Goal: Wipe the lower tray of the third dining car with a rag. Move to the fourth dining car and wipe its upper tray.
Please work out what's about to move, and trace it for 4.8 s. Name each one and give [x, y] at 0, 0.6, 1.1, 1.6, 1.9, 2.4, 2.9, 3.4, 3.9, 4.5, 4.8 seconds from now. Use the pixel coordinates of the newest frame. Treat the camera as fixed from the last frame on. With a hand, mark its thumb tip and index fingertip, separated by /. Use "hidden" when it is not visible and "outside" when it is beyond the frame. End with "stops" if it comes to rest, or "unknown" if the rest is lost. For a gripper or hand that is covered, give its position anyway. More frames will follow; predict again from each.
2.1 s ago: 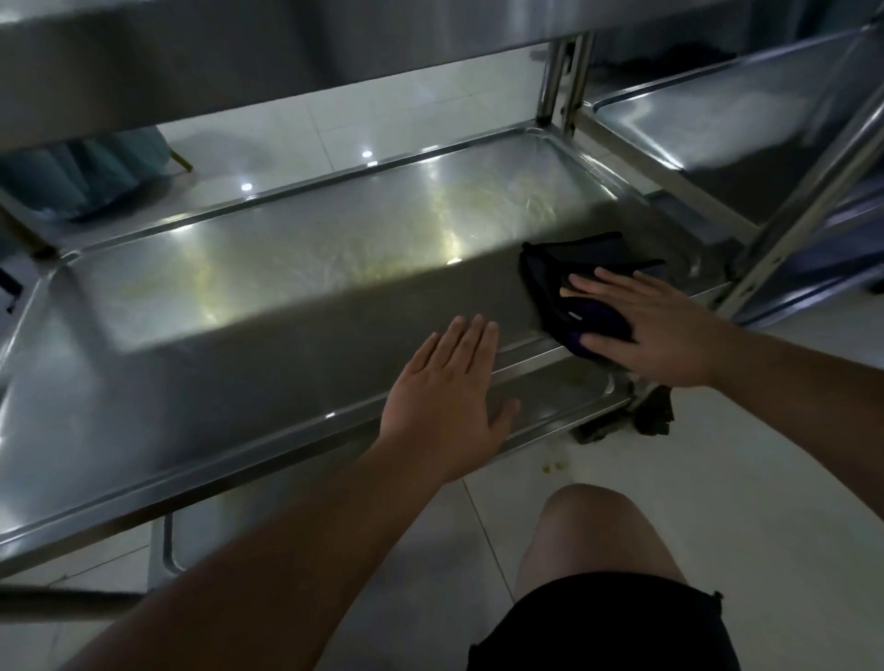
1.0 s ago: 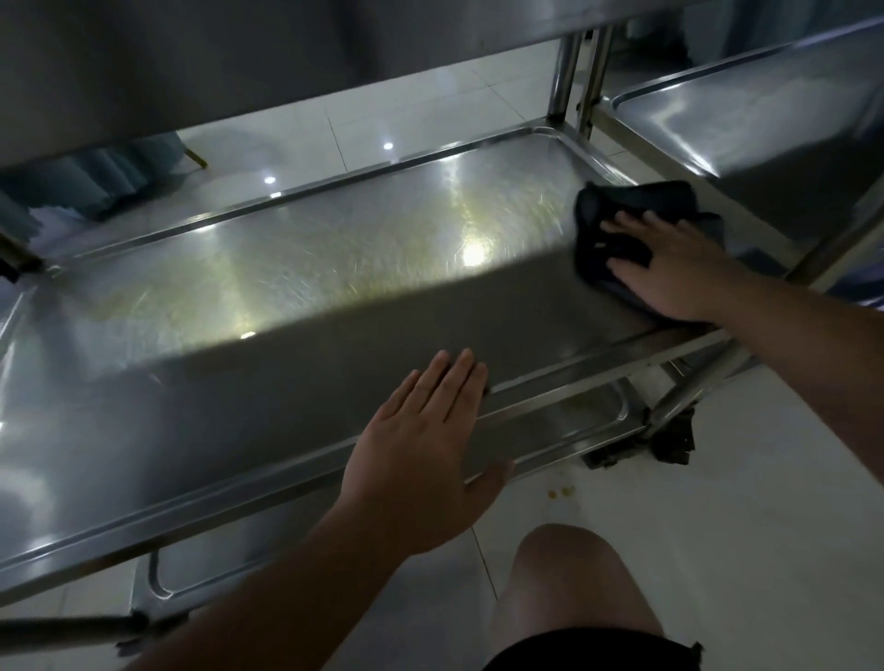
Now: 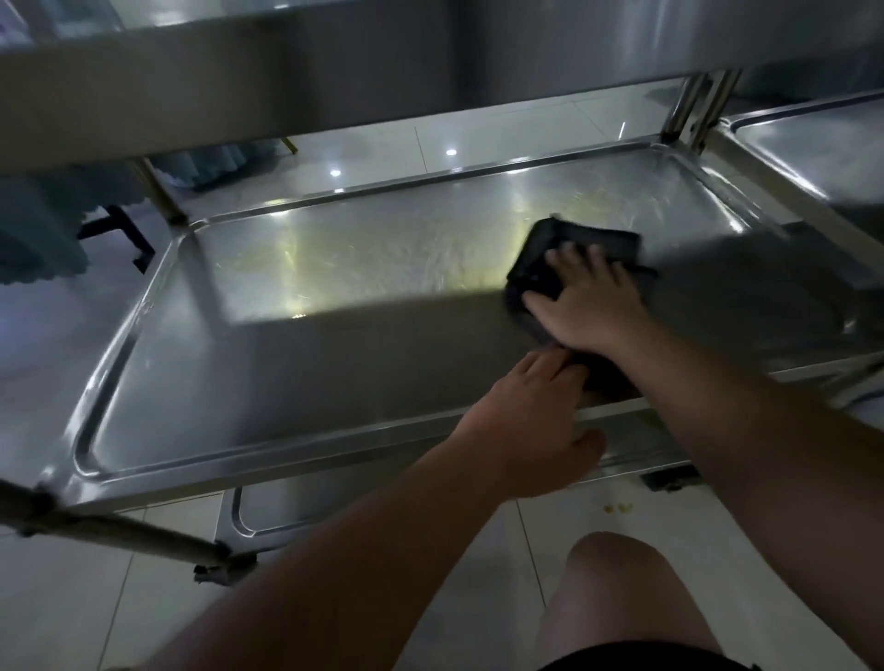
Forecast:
dark blue-black rag: [573, 273] [576, 272] [504, 283] [292, 310] [454, 283] [274, 323] [448, 297] [361, 384] [314, 544] hidden hidden
left hand: [597, 426]/[588, 359] [292, 414]/[271, 368] [290, 412]/[273, 369] [269, 418]/[234, 372] [275, 415]/[242, 381] [266, 427]/[234, 390] [264, 419]/[243, 368] [276, 418]/[248, 365] [192, 552]/[211, 491] unknown
right hand: [528, 288]/[555, 248] [515, 280]/[567, 255] [471, 303]/[496, 263] [262, 351]/[268, 306] [420, 304]/[443, 268] [249, 366]/[250, 318] [399, 340]/[439, 283] [369, 469]/[341, 394] [356, 607]/[327, 595] unknown

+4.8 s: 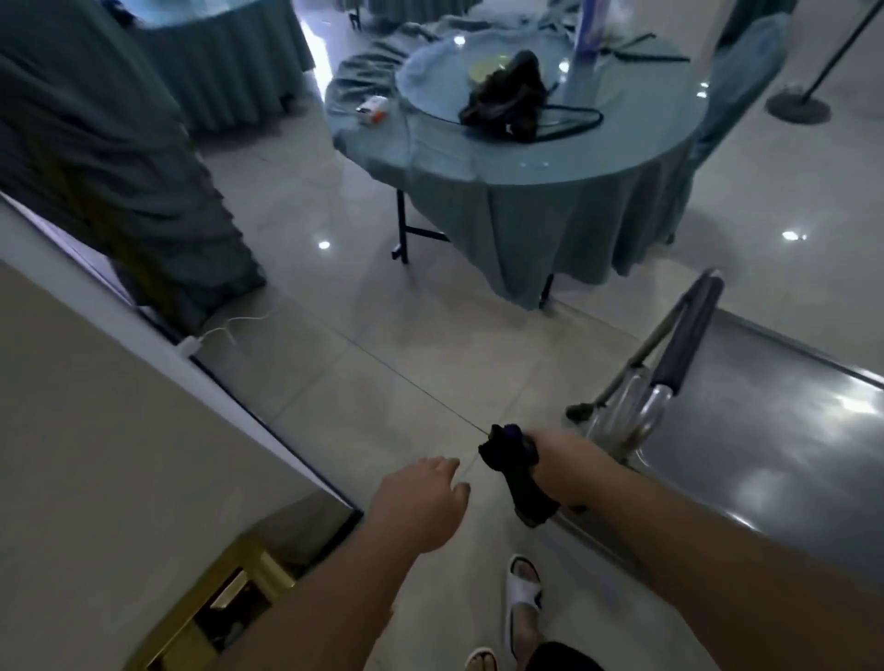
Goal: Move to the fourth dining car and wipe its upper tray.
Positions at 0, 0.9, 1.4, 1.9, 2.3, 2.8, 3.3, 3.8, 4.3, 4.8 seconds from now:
dark blue-black rag: [517, 468] [504, 239] [542, 186] [648, 154] [740, 147] [860, 166] outside outside outside outside
left hand: [463, 478]/[455, 456] [455, 243]/[448, 243] [499, 170]/[498, 177] [610, 138]/[608, 141] [714, 116]/[711, 123] [846, 126]/[854, 136] outside outside outside outside
right hand: [537, 463]/[520, 462] [512, 238]/[507, 238] [552, 187]/[544, 183] [661, 158]/[653, 158] [754, 149]/[745, 154] [870, 170]/[859, 168] outside outside outside outside

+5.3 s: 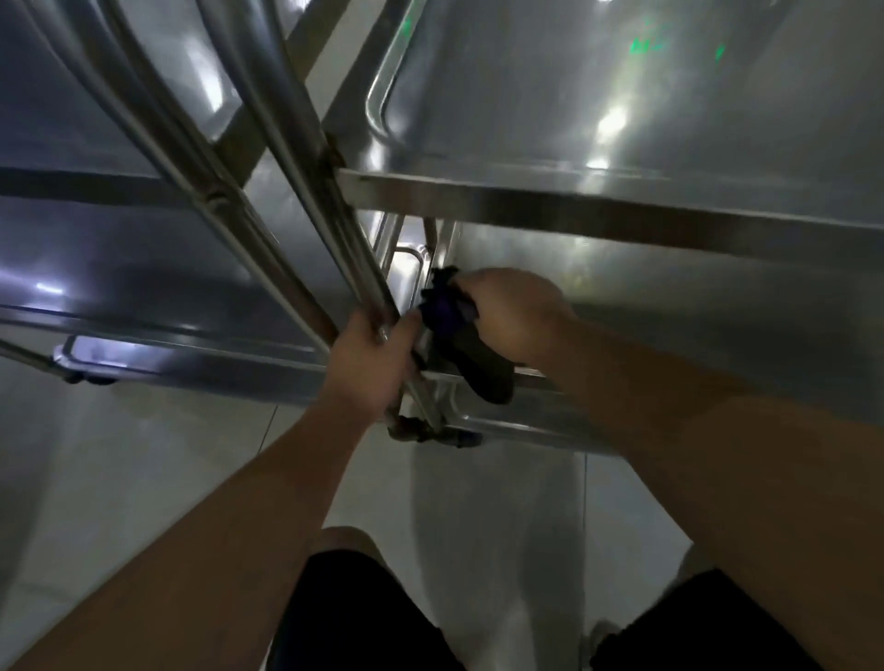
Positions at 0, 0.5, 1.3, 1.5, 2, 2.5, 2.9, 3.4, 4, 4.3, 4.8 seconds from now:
dark blue-black rag: [460, 329] [447, 330] [445, 244] [462, 194] [441, 300] [525, 334] [615, 347] [782, 355] outside outside outside
left hand: [415, 309]/[402, 317] [403, 297]/[415, 312] [404, 305]/[395, 332] [407, 301]/[400, 330] [403, 298]/[403, 328] [416, 330]/[406, 327] [546, 429]/[549, 387] [715, 444]/[725, 364] [843, 472]/outside [844, 479]/[882, 399] [842, 482]/[876, 401]
right hand: [479, 311]/[462, 298] [429, 350]/[429, 304] [433, 255]/[435, 236] [444, 193]/[454, 185] [424, 313]/[420, 276] [515, 364]/[519, 322] [611, 371]/[612, 327] [769, 372]/[786, 332] outside outside outside

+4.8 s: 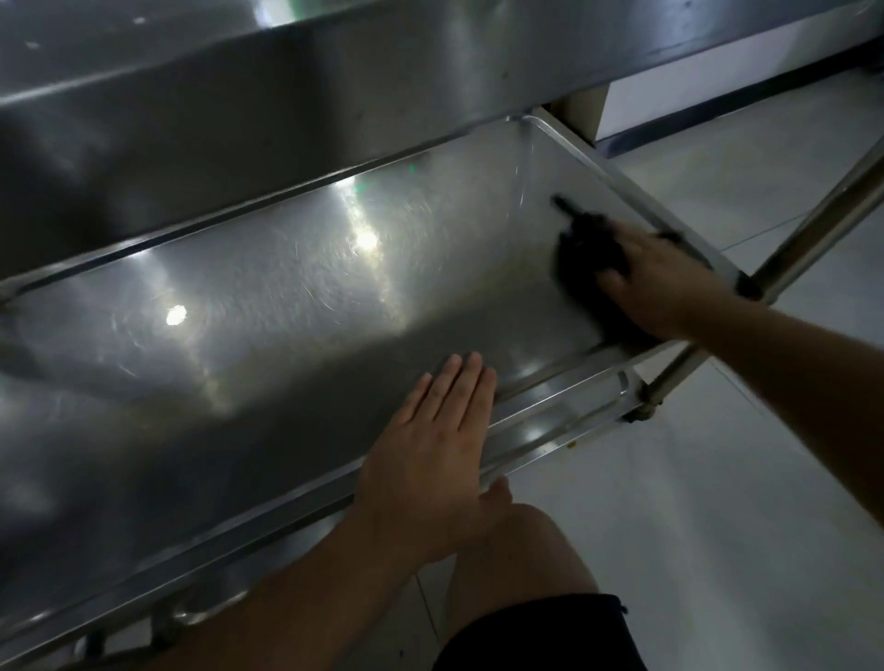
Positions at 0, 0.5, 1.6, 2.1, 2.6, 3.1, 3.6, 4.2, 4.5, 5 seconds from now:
dark blue-black rag: [601, 263] [514, 277] [424, 283] [573, 275] [488, 277] [322, 359] [118, 424] [85, 391] [58, 438] [261, 458]
left hand: [509, 472]/[486, 364] [508, 468]/[487, 366] [493, 447]/[481, 360] [352, 519]/[331, 426] [315, 541]/[297, 437] [254, 573]/[229, 471] [197, 599]/[152, 503] [192, 602]/[147, 506] [182, 605]/[140, 507] [170, 596]/[137, 503]
right hand: [594, 267]/[595, 232] [521, 301]/[502, 261] [426, 302]/[418, 273] [556, 281]/[577, 252] [473, 288]/[492, 258] [327, 385]/[314, 339] [120, 456]/[107, 412] [63, 425]/[87, 395] [58, 471]/[47, 436] [252, 499]/[255, 424]

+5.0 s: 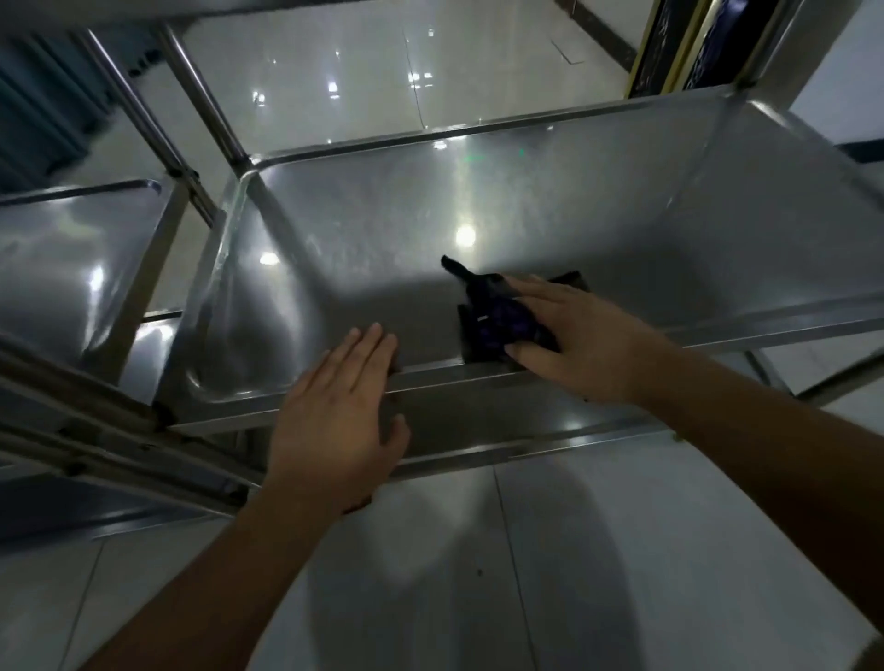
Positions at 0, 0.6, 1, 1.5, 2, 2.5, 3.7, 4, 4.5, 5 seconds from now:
dark blue-black rag: [506, 318] [565, 374] [477, 502] [388, 441] [309, 444] [326, 380] [308, 438] [324, 461] [430, 451] [537, 433]
left hand: [402, 413]/[384, 334] [411, 408]/[394, 334] [383, 459]/[375, 377] [346, 535]/[350, 484] [301, 486]/[295, 472] [293, 467]/[293, 480] [290, 468]/[285, 478] [279, 465]/[278, 469] [379, 535]/[371, 521] [480, 506]/[477, 447]
right hand: [507, 343]/[491, 295] [571, 406]/[554, 347] [487, 521]/[452, 473] [376, 449]/[386, 431] [297, 466]/[296, 437] [325, 397]/[322, 372] [300, 464]/[289, 439] [332, 493]/[321, 460] [440, 483]/[423, 446] [543, 467]/[527, 426]

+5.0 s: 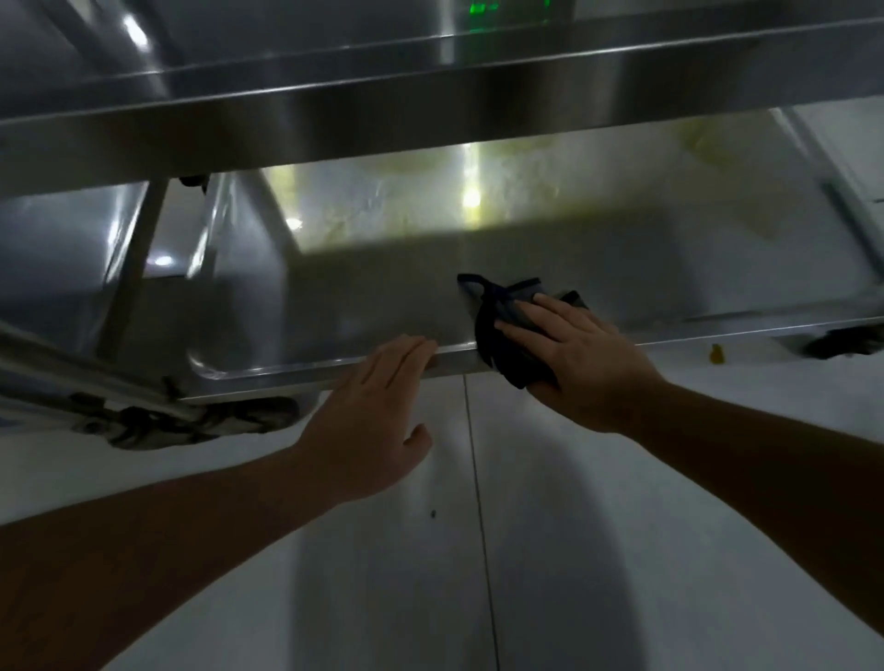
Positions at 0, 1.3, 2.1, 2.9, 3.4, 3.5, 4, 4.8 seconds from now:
dark blue-black rag: [518, 329] [847, 277] [810, 239] [784, 192] [599, 207] [693, 205] [364, 227] [269, 240]
left hand: [422, 426]/[425, 342] [663, 397]/[673, 304] [646, 395]/[668, 308] [571, 396]/[581, 306] [446, 420]/[444, 323] [405, 421]/[405, 324] [378, 428]/[381, 328] [308, 422]/[270, 329]
right hand: [523, 377]/[505, 319] [840, 303]/[836, 262] [801, 260]/[800, 216] [744, 201]/[768, 178] [577, 234]/[583, 205] [663, 227]/[685, 197] [342, 261]/[348, 225] [250, 271]/[263, 230]

